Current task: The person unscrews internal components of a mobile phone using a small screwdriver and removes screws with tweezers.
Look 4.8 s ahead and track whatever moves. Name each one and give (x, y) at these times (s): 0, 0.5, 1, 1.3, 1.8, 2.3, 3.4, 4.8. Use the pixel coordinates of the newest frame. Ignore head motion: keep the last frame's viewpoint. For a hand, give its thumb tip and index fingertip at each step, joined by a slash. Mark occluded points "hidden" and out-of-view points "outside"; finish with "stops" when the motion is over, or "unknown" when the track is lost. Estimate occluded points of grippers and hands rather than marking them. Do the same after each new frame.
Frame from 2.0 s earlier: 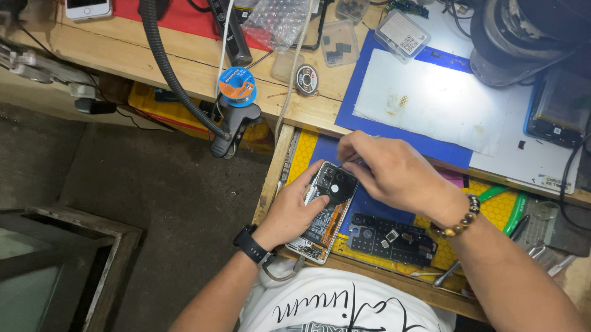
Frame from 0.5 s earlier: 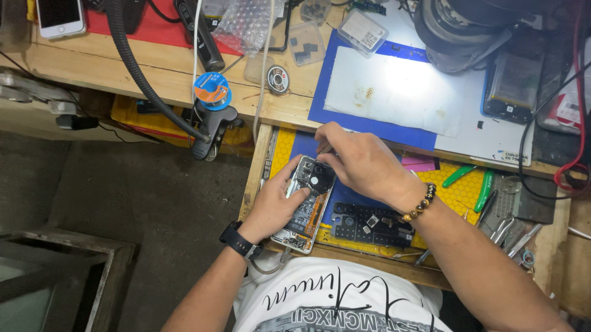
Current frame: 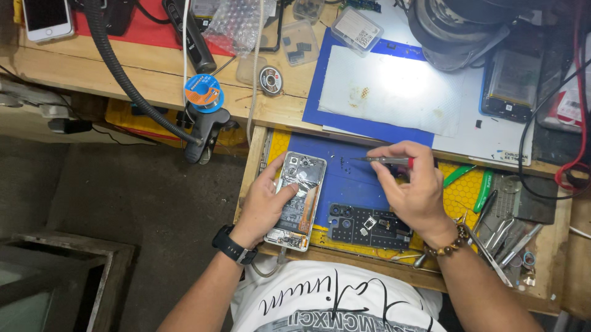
small silver screwdriver with red cap: (386, 160) (382, 172) (384, 172) (360, 173) (357, 179) (356, 178) (350, 182) (335, 173)
left hand: (298, 187)/(291, 153) (301, 188)/(293, 153) (308, 188)/(308, 182) (310, 191)/(315, 175) (311, 195)/(311, 193) (312, 194)/(312, 193) (307, 190)/(294, 150) (306, 193)/(294, 153)
right hand: (375, 163)/(394, 146) (371, 176)/(388, 159) (374, 177)/(393, 158) (356, 175)/(370, 158) (349, 184)/(364, 164) (349, 186)/(363, 164) (339, 189)/(346, 172) (330, 183)/(331, 166)

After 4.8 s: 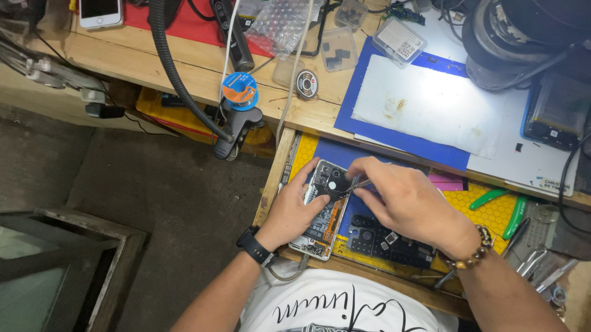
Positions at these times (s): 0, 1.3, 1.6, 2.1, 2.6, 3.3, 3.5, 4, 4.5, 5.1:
small silver screwdriver with red cap: (362, 184) (417, 192) (416, 189) (384, 195) (381, 198) (383, 195) (366, 192) (352, 186) (343, 183) (332, 179)
left hand: (327, 200)/(318, 159) (326, 200)/(317, 159) (328, 201)/(323, 166) (335, 202)/(338, 191) (336, 204)/(334, 202) (340, 211)/(329, 159) (327, 202)/(318, 159) (326, 203)/(320, 162) stops
right hand: (356, 193)/(359, 176) (406, 191)/(425, 181) (405, 188)/(425, 179) (379, 196)/(395, 185) (376, 199)/(390, 189) (375, 200)/(391, 187) (359, 197)/(375, 183) (341, 192)/(352, 174) (331, 197)/(328, 186) (325, 194)/(326, 173)

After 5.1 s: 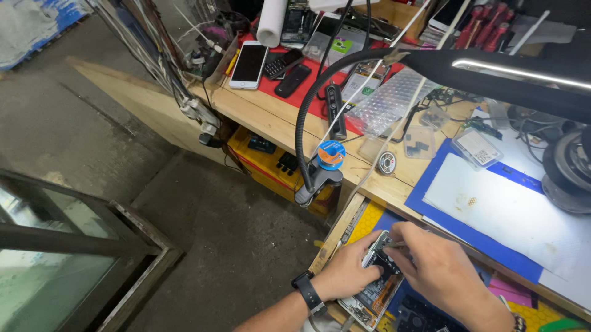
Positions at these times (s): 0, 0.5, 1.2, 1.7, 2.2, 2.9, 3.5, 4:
small silver screwdriver with red cap: (397, 243) hidden hidden (497, 272) (473, 279) (473, 279) (486, 280) (476, 282)
left hand: (381, 269)/(380, 229) (377, 268)/(382, 227) (382, 265)/(384, 227) (378, 264)/(382, 225) (379, 263)/(382, 226) (379, 263)/(382, 225) (380, 264)/(382, 218) (390, 265)/(389, 261)
right hand: (387, 256)/(393, 236) (388, 245)/(398, 232) (394, 243)/(400, 232) (483, 270)/(509, 260) (459, 278)/(480, 269) (460, 279)/(481, 270) (471, 276)/(497, 269) (465, 282)/(490, 273)

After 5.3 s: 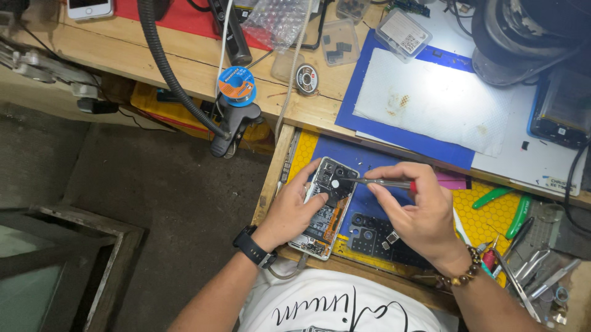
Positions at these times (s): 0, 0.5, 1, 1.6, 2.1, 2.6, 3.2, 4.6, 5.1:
small silver screwdriver with red cap: (382, 182) (355, 172) (334, 168) (332, 158) (335, 159) (333, 160) (412, 152) (388, 190) (386, 194)
left hand: (326, 196)/(323, 159) (325, 199)/(325, 162) (323, 199)/(322, 163) (322, 199)/(322, 164) (323, 197)/(325, 162) (324, 196)/(324, 161) (323, 195)/(325, 162) (339, 198)/(339, 196) (339, 200)/(337, 199)
right hand: (374, 187)/(390, 170) (343, 179)/(352, 161) (334, 176)/(337, 161) (328, 169)/(330, 146) (331, 170)/(329, 143) (329, 168)/(329, 142) (398, 158)/(416, 132) (381, 194)/(397, 177) (379, 200)/(395, 182)

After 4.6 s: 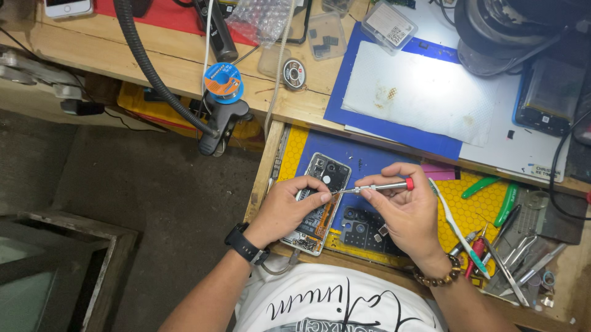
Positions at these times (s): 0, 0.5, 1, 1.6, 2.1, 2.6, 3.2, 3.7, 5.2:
small silver screwdriver with red cap: (377, 187) (375, 191) (376, 192) (375, 192) (387, 170) (352, 156) (342, 158) (328, 145) (335, 146)
left hand: (328, 197)/(329, 195) (329, 199)/(327, 198) (328, 198)/(327, 199) (328, 198)/(329, 197) (318, 198)/(309, 153) stops
right hand: (370, 192)/(386, 175) (369, 197)/(384, 179) (370, 196)/(386, 181) (369, 198)/(385, 183) (376, 175)/(392, 156) (341, 163)/(351, 144) (335, 169)/(334, 152) (322, 155)/(326, 137) (336, 156)/(337, 135)

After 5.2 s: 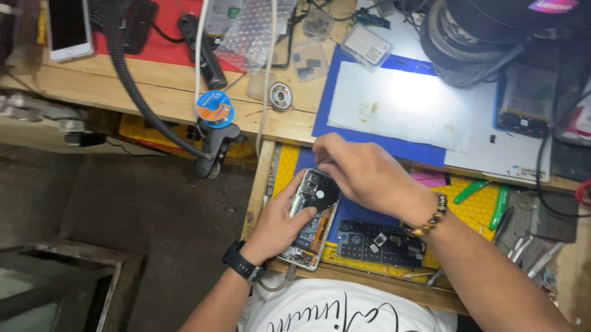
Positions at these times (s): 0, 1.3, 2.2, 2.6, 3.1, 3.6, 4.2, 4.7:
small silver screwdriver with red cap: (323, 160) (394, 178) (368, 205) (368, 204) (382, 199) (371, 196) (350, 189) (357, 186)
left hand: (313, 212)/(305, 170) (312, 212)/(304, 170) (324, 214)/(323, 210) (322, 212)/(323, 211) (317, 212)/(307, 163) (315, 212)/(305, 170) stops
right hand: (325, 169)/(324, 149) (384, 178)/(401, 167) (360, 209)/(376, 194) (364, 209)/(376, 195) (373, 203)/(390, 190) (361, 201)/(376, 187) (349, 199)/(349, 184) (347, 194)/(351, 173)

